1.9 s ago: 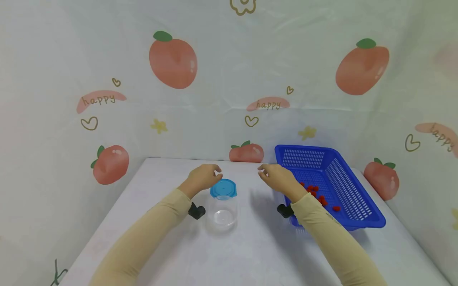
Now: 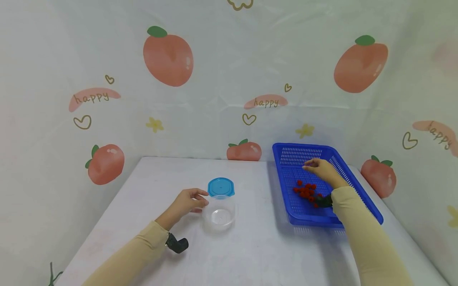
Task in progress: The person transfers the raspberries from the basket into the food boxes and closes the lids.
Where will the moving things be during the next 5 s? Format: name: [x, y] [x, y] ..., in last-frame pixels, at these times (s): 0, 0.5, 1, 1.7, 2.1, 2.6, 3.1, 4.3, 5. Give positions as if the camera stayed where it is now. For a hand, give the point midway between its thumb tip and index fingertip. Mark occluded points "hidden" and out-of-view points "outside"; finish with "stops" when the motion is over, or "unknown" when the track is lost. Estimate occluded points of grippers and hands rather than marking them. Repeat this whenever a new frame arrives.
red raspberry: hidden [320, 196] [320, 196] [320, 196] [320, 196] [320, 196] [320, 196] [320, 196] [313, 179]
right hand: [303, 167] [309, 176] [317, 184] [321, 194] [322, 197] [322, 198] [322, 199] [321, 200] [312, 182]

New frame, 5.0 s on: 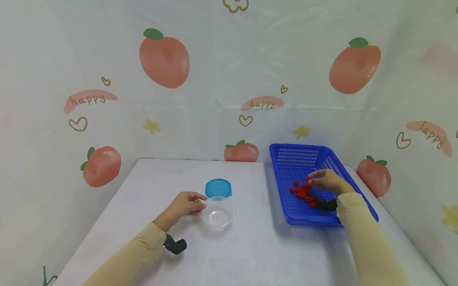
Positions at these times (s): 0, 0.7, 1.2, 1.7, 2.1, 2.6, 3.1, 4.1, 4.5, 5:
red raspberry: [309, 180] [292, 163] [268, 171] [245, 195] [234, 206] [231, 208] [230, 209] [225, 214] stops
right hand: [308, 182] [290, 164] [266, 174] [242, 198] [231, 210] [228, 211] [227, 212] [229, 211] [231, 209] [251, 192]

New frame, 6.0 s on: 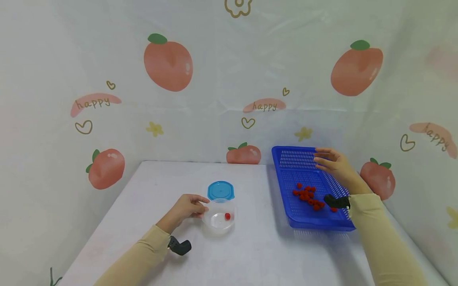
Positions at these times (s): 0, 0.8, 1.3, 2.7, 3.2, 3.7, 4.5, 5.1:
red raspberry: [322, 206] [322, 206] [322, 206] [322, 206] [321, 205] [319, 203] [307, 175] [291, 167]
right hand: [314, 156] [323, 183] [322, 193] [322, 206] [322, 207] [322, 204] [306, 178] [291, 170]

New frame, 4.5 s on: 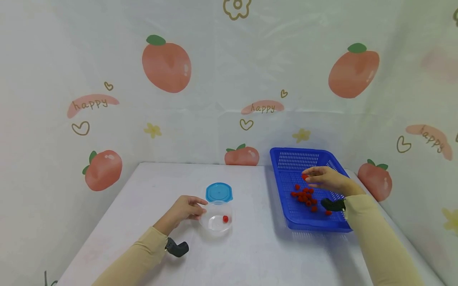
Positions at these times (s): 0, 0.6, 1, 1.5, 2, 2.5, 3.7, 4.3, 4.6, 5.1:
red raspberry: [305, 176] [290, 168] [278, 170] [251, 187] [238, 203] [231, 211] [228, 212] [212, 232] stops
right hand: [304, 179] [289, 171] [275, 174] [248, 190] [236, 206] [228, 213] stops

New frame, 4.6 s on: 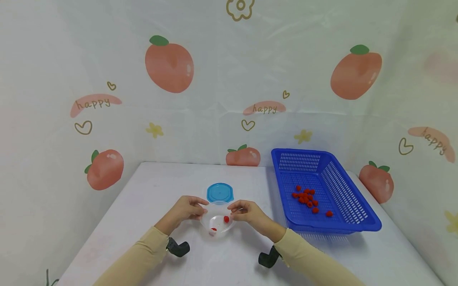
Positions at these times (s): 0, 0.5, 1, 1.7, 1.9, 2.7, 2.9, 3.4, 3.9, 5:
red raspberry: [329, 214] [329, 214] [329, 214] [329, 214] [329, 214] [329, 214] [329, 214] [329, 214] [329, 214] [317, 192]
right hand: [228, 215] [228, 214] [229, 209] [263, 176] [278, 167] [313, 178] [319, 187] [327, 208] [329, 214] [317, 196]

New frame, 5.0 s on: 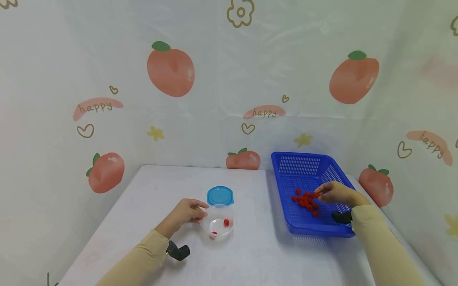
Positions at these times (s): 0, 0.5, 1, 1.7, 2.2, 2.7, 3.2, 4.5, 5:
red raspberry: [317, 195] [305, 178] [284, 175] [248, 198] [235, 213] [233, 215] [232, 216] [212, 223] [212, 223]
right hand: [317, 199] [303, 182] [283, 179] [245, 201] [232, 216] [230, 219] stops

